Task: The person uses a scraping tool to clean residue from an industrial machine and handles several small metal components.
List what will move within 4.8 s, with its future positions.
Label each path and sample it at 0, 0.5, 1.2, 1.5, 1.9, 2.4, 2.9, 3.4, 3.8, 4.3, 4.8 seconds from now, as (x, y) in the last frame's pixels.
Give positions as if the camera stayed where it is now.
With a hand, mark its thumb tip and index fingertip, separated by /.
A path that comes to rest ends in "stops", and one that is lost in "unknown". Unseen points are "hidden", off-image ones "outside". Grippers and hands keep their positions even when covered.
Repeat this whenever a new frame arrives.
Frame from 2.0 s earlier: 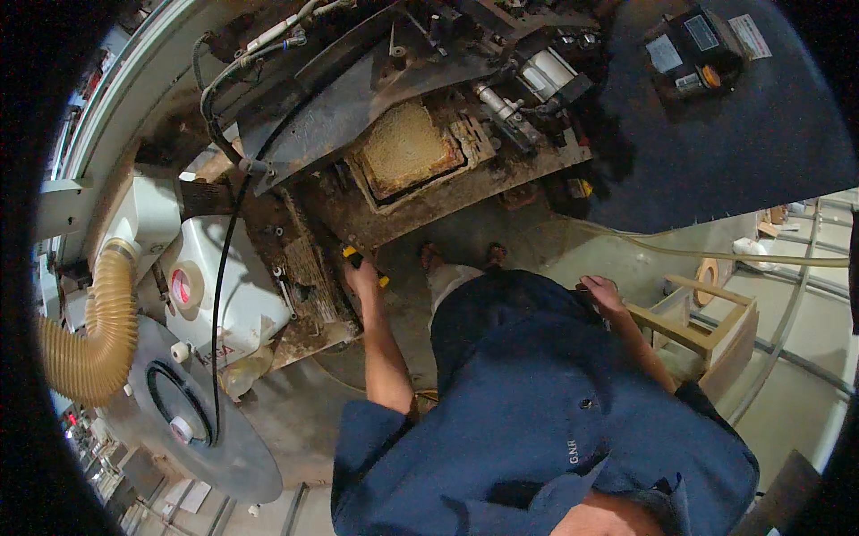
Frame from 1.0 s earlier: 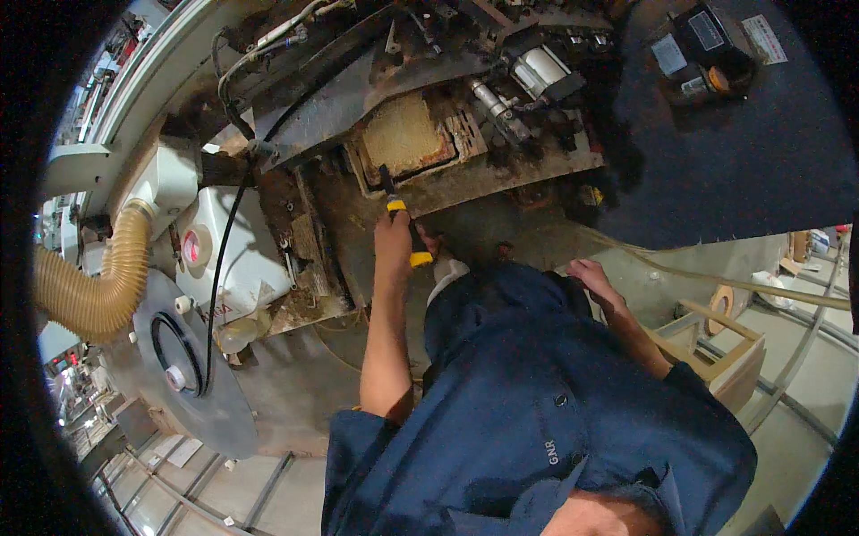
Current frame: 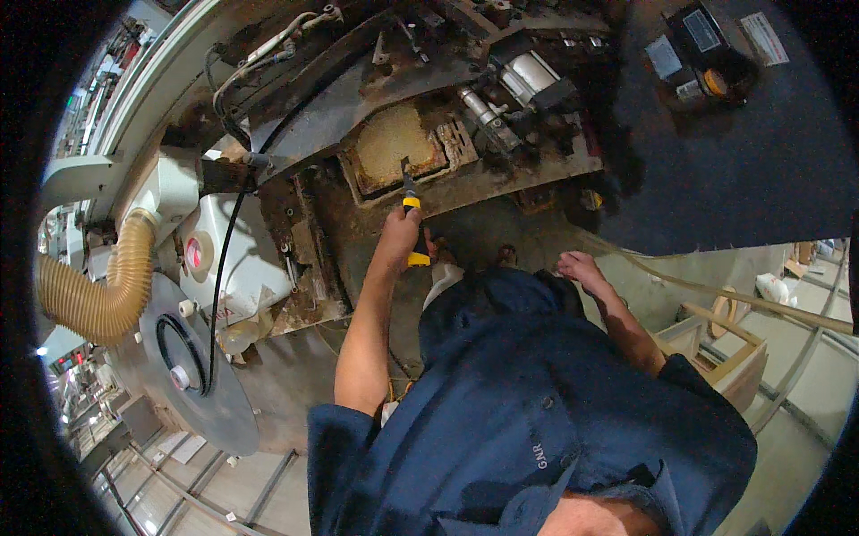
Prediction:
yellow and black scraper: (412, 213) (432, 202) (417, 223) (415, 239) (417, 230) (434, 223) (435, 223) (472, 181) (470, 167) (469, 165) (461, 155)
left hand: (419, 208)/(421, 214) (440, 201)/(441, 208) (424, 227)/(425, 234) (422, 242)/(422, 249) (423, 235)/(422, 239) (442, 228)/(441, 237) (441, 226)/(439, 229) (467, 176)/(479, 176) (470, 158)/(486, 160) (471, 158)/(486, 161) (460, 148)/(474, 152)
right hand: (561, 254)/(559, 259) (553, 245)/(549, 242) (453, 170)/(449, 158) (443, 159)/(437, 153) (503, 181)/(501, 174) (588, 189)/(590, 187) (598, 188)/(603, 178) (494, 213)/(499, 182) (483, 189)/(485, 159) (482, 187)/(483, 157) (469, 177)/(473, 150)

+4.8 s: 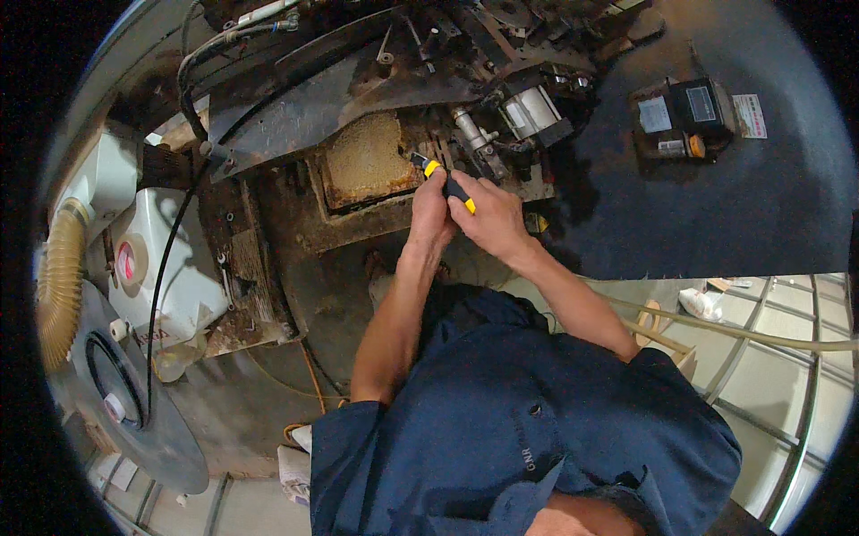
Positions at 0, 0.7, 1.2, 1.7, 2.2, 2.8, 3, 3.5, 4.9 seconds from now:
yellow and black scraper: (442, 178) (439, 166) (441, 159) (441, 154) (447, 134) (447, 135) (452, 146) (405, 173) (448, 208)
left hand: (438, 170)/(451, 175) (439, 159)/(449, 166) (440, 149)/(451, 154) (436, 143)/(450, 149) (443, 121)/(455, 132) (439, 123)/(450, 128) (449, 136)/(459, 140) (404, 164)/(413, 172) (452, 205)/(455, 211)
right hand: (453, 203)/(458, 175) (449, 189)/(458, 161) (452, 178)/(458, 154) (451, 173)/(456, 145) (455, 149)/(462, 128) (457, 159)/(462, 131) (464, 173)/(471, 144) (420, 229)/(429, 190) (518, 235)/(516, 228)

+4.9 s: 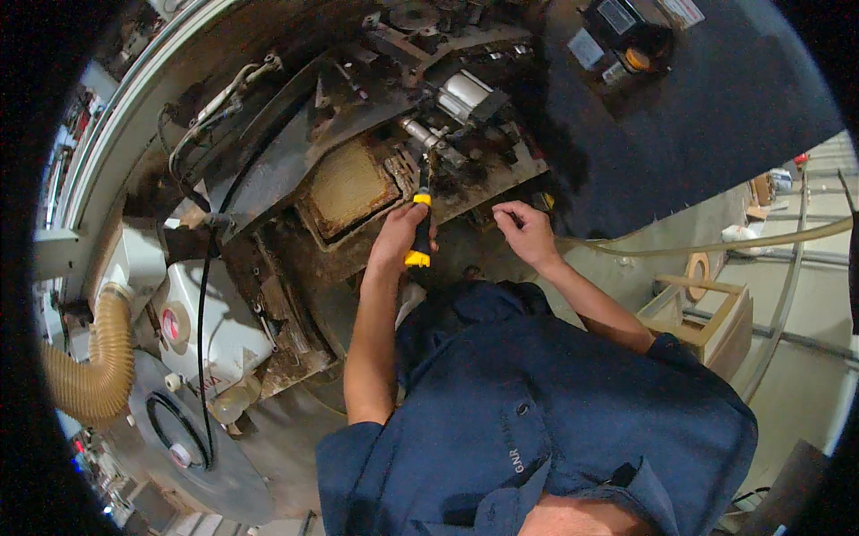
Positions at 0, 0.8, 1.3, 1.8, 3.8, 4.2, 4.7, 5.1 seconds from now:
yellow and black scraper: (423, 209) (477, 241) (501, 239) (146, 96) (294, 261) (338, 282) (369, 259) (359, 249)
left hand: (425, 206)/(432, 210) (478, 239)/(477, 241) (510, 244)/(503, 239) (140, 62)/(143, 70) (293, 275)/(289, 263) (339, 286)/(344, 284) (370, 257)/(380, 255) (350, 243)/(365, 240)
right hand: (499, 214)/(496, 208) (520, 219)/(519, 213) (538, 272)/(537, 269) (514, 293)/(513, 292) (501, 284)/(500, 281) (435, 296)/(427, 280) (395, 283)/(390, 254) (359, 261)/(361, 237)

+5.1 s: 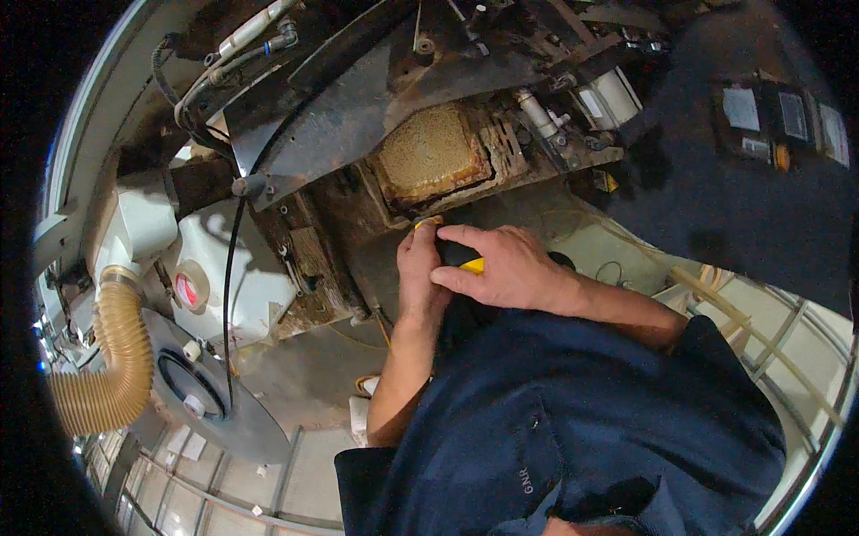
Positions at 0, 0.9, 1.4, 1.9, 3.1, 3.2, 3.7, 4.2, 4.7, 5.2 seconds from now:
yellow and black scraper: (440, 240) (449, 228) (433, 238) (444, 235) (502, 212) (504, 209) (514, 177) (516, 143) (527, 153) (527, 175)
left hand: (426, 224)/(442, 221) (428, 211)/(445, 217) (428, 220)/(438, 225) (439, 207)/(450, 214) (493, 201)/(507, 198) (494, 199)/(508, 196) (507, 153)/(515, 161) (518, 144)/(509, 130) (518, 122)/(532, 133) (514, 140)/(533, 157)
right hand: (450, 269)/(448, 231) (446, 243)/(443, 209) (442, 265)/(446, 226) (450, 258)/(452, 216) (529, 244)/(514, 207) (529, 242)/(515, 206) (524, 203)/(533, 178) (532, 169)/(526, 138) (533, 175)/(533, 145) (534, 196)/(538, 175)

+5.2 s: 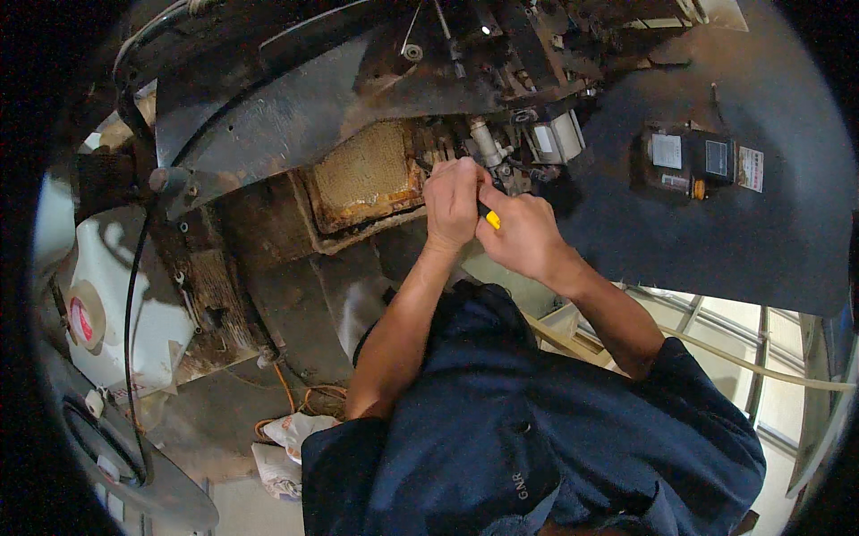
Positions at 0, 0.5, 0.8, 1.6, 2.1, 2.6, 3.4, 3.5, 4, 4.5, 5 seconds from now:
yellow and black scraper: (476, 201) (470, 215) (469, 223) (475, 218) (461, 242) (482, 219) (484, 214) (478, 212) (474, 222) (491, 231) (458, 209)
chunk of hardened glue residue: hidden hidden hidden hidden hidden hidden hidden hidden (398, 193) (384, 185) (395, 171)
left hand: (473, 165)/(484, 184) (474, 181)/(489, 203) (485, 187)/(490, 216) (504, 186)/(490, 215) (479, 214)/(462, 228) (475, 186)/(478, 207) (470, 209)/(477, 204) (446, 203)/(448, 194) (395, 201)/(393, 185) (381, 191)/(368, 186) (387, 176)/(378, 176)
right hand: (481, 223)/(484, 202) (481, 247)/(486, 222) (481, 249)/(483, 226) (493, 244)/(496, 232) (485, 263)/(490, 250) (504, 232)/(499, 219) (506, 251)/(489, 231) (512, 253)/(482, 226) (507, 262)/(486, 234) (512, 269)/(504, 240) (477, 240)/(472, 206)

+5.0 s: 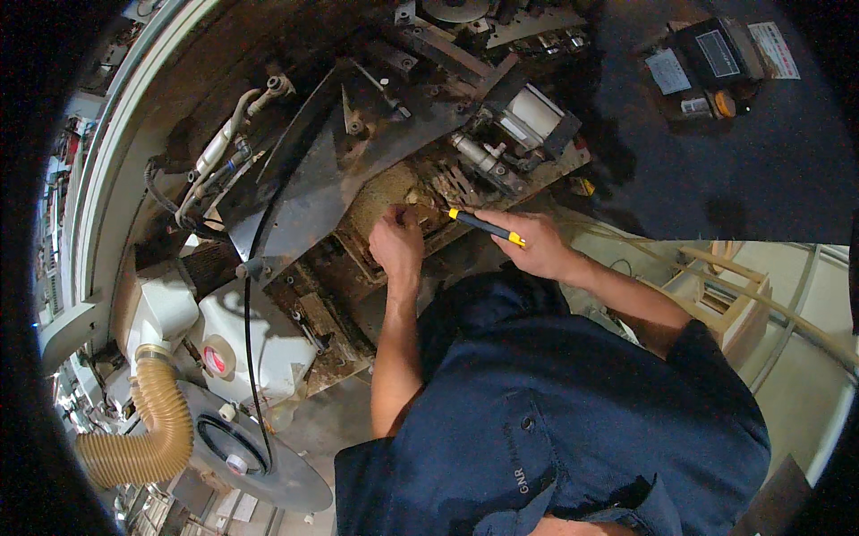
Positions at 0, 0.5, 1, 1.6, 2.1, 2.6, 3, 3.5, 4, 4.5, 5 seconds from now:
yellow and black scraper: (468, 220) (448, 216) (441, 154) (472, 245) (403, 303) (463, 245) (413, 277) (379, 315) (364, 302) hidden hidden
chunk of hardened glue residue: (415, 202) (320, 175) hidden hidden hidden hidden hidden hidden hidden hidden hidden
left hand: (407, 211)/(404, 211) (335, 208)/(332, 206) unknown
right hand: (497, 241)/(480, 213) (491, 241)/(469, 202) (480, 207)/(465, 157) (503, 271)/(492, 238) (451, 336)/(418, 300) (505, 284)/(486, 241) (466, 321)/(444, 277) (397, 323)/(370, 306) (383, 327)/(356, 308) (394, 336)/(363, 300) (401, 319)/(366, 280)

